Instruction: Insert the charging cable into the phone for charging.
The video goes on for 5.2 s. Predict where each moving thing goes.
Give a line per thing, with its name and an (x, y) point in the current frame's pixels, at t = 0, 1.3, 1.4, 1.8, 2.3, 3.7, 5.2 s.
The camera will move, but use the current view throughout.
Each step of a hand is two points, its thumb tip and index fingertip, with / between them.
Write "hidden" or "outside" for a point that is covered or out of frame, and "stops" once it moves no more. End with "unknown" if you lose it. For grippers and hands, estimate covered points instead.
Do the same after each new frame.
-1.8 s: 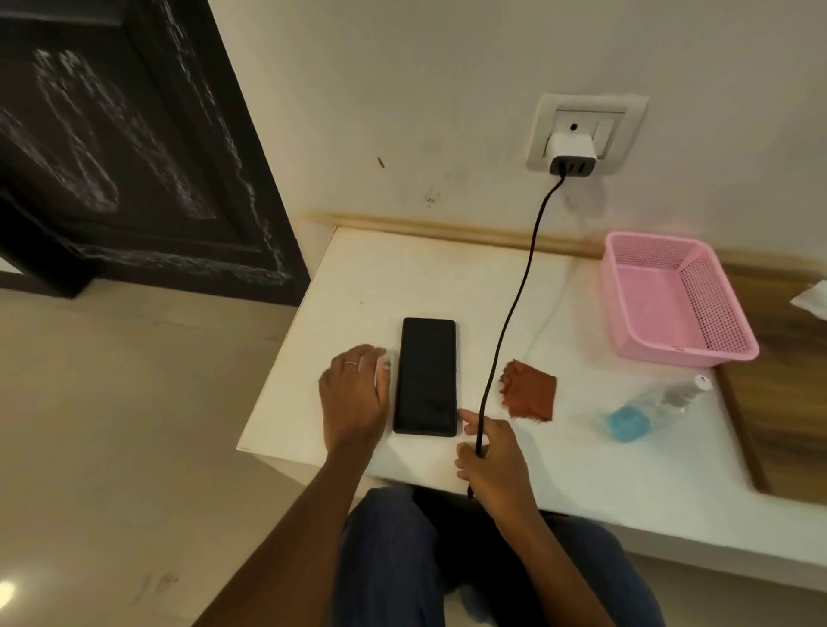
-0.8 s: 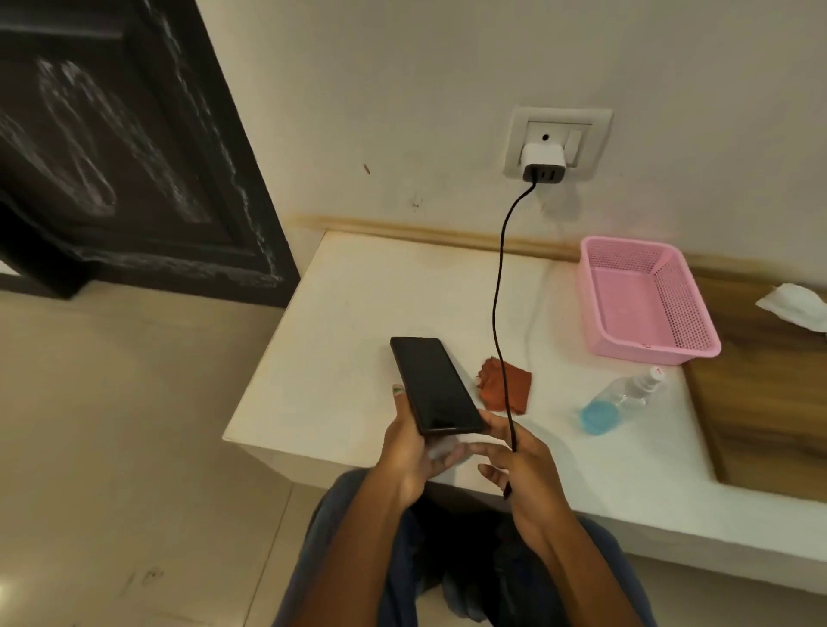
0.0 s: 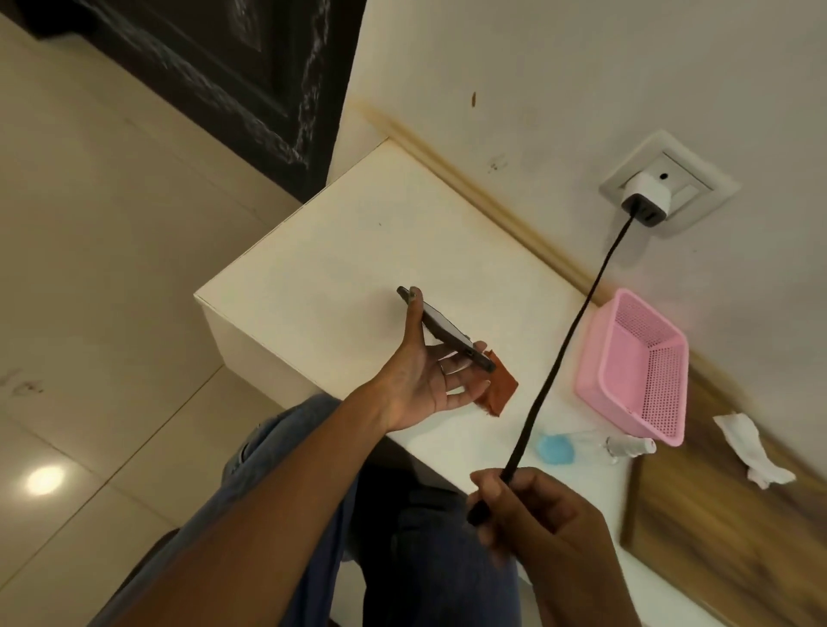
black smartphone: (446, 330) (438, 322) (437, 321) (438, 320) (453, 310) (438, 308) (455, 323)
black charging cable: (560, 358) (525, 273) (526, 273) (525, 278) (527, 298) (518, 324) (527, 344)
left hand: (422, 293)/(479, 343) (426, 290)/(476, 337) (427, 290)/(476, 337) (430, 288)/(476, 342) (435, 293)/(486, 324) (409, 288)/(475, 315) (432, 296)/(491, 332)
right hand: (479, 491)/(471, 493) (478, 361)/(480, 340) (477, 361)/(476, 341) (475, 358)/(483, 352) (462, 384)/(481, 374) (477, 398)/(506, 368) (642, 198)/(655, 218)

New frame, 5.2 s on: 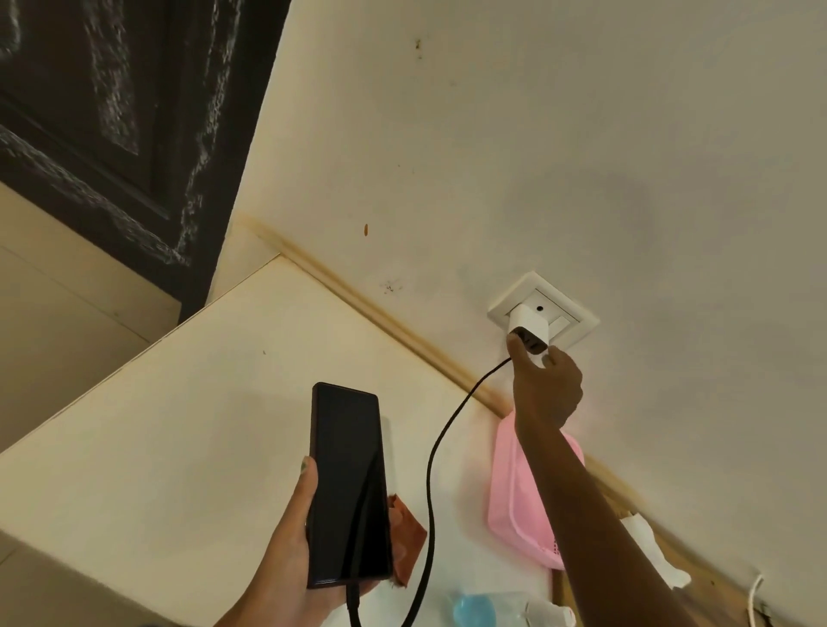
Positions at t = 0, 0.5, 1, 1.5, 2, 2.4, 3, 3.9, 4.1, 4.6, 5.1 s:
black charging cable: (430, 511) (433, 506) (434, 504) (431, 509) (438, 504) (431, 504) (430, 502) (431, 501) (430, 497) (431, 495) (482, 506)
left hand: (316, 462)/(390, 494) (324, 453)/(389, 488) (329, 485)/(397, 500) (309, 457)/(383, 490) stops
right hand: (525, 333)/(539, 348) (519, 350)/(534, 337) (523, 343)/(538, 332) (529, 337)/(515, 360) (540, 329)/(533, 362) (538, 389)/(559, 327) (515, 399)/(543, 334) (510, 384)/(559, 351) (521, 389)/(552, 373) (445, 430)/(427, 433) (497, 456)/(493, 439)

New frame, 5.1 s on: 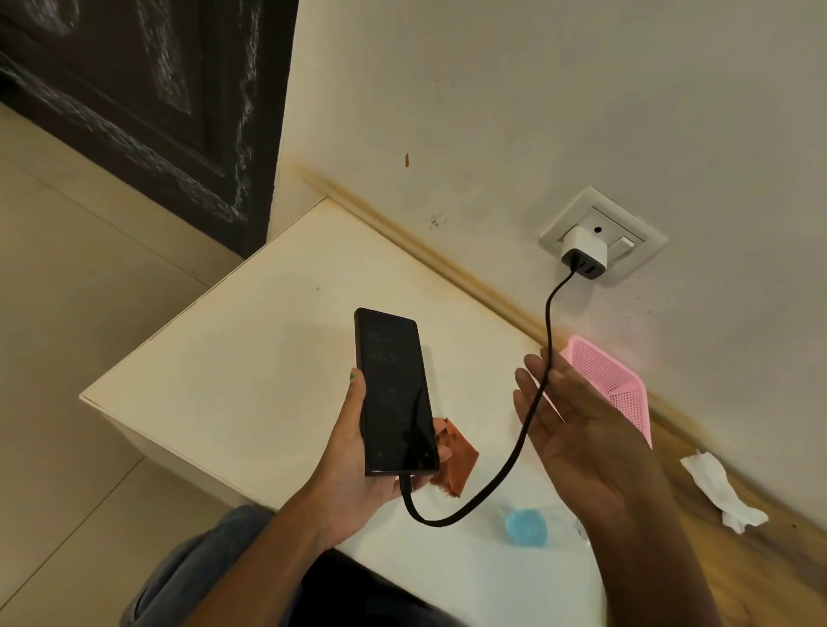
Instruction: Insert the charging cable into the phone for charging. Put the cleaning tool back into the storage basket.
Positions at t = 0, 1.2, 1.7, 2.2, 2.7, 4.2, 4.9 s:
black smartphone: (395, 390) (379, 355) (395, 352) (404, 351) (437, 339) stops
black charging cable: (530, 416) (631, 432) (615, 389) (620, 357) (621, 355) (615, 362) (615, 362)
left hand: (364, 375)/(430, 400) (359, 348)/(413, 343) (397, 349)/(432, 358) (421, 359)/(415, 359) (396, 360)/(358, 326) (399, 363)/(391, 306) (456, 425)/(437, 387)
right hand: (545, 369)/(541, 354) (631, 407)/(610, 386) (617, 361)/(602, 346) (629, 344)/(613, 326) (615, 356)/(615, 341) (450, 387)/(488, 378) (488, 515)/(481, 503)

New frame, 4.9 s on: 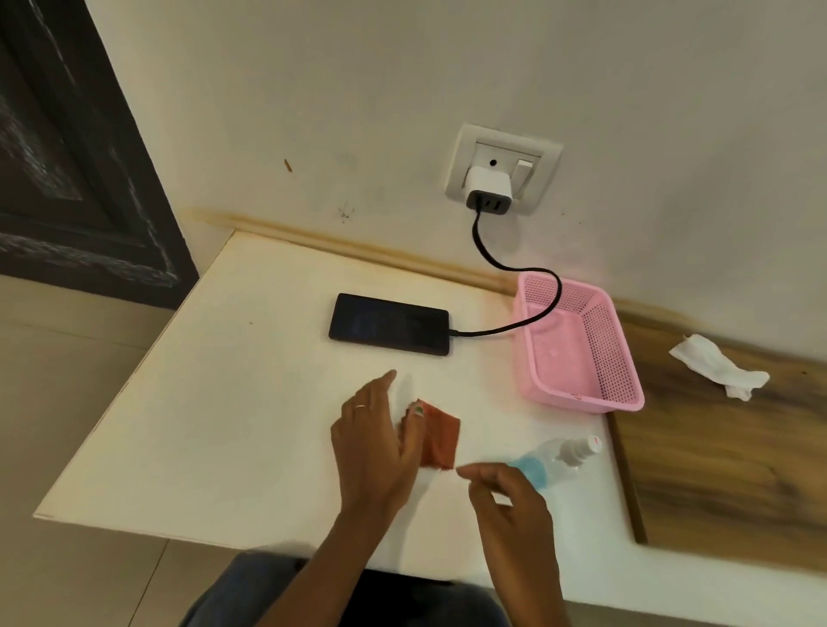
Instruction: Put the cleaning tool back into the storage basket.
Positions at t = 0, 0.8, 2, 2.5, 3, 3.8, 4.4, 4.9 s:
clear spray bottle with blue liquid: (553, 462) (562, 450) (577, 310) stops
rust-red cleaning cloth: (438, 434) (438, 434) (438, 434) (438, 434) (429, 439) (506, 398) (561, 367) (554, 369)
left hand: (418, 405)/(393, 375) (420, 428)/(401, 399) (417, 426)/(401, 399) (416, 422)/(404, 407) (417, 420)/(406, 408) (414, 421)/(399, 401) stops
right hand: (473, 481)/(460, 472) (526, 445)/(566, 444) (560, 325)/(580, 310) (517, 403)/(518, 386) (434, 421)/(449, 429) (516, 387)/(520, 380) (562, 358)/(568, 347) (557, 367)/(553, 372)

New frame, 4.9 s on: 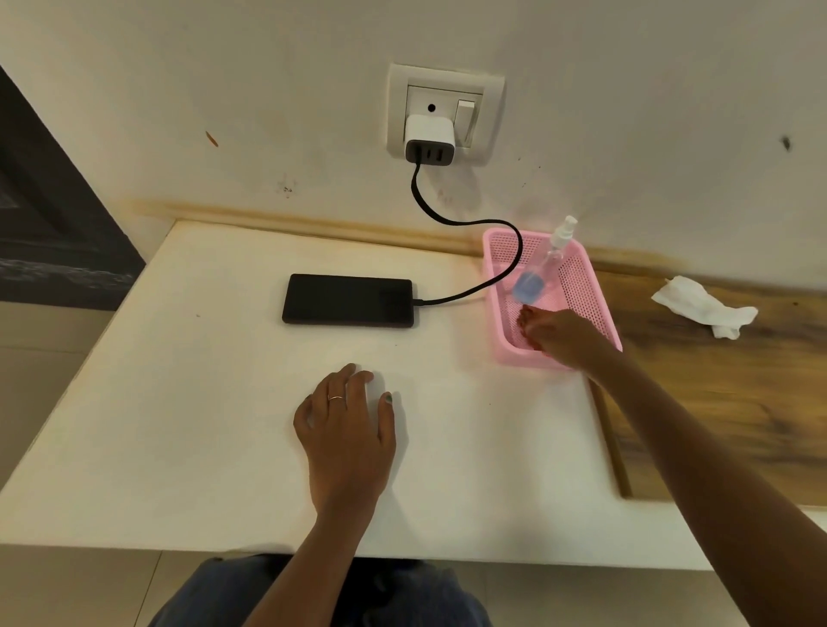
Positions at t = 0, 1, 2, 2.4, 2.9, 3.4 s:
left hand: (379, 398)/(365, 381) (386, 399)/(360, 367) (258, 315)/(221, 275) (270, 319)/(232, 268) (279, 318)/(243, 264) (282, 317)/(248, 264)
right hand: (530, 325)/(528, 331) (399, 336)/(427, 317) (348, 337)/(375, 306) (340, 340)/(372, 303) (336, 343)/(371, 298) (338, 339)/(374, 296)

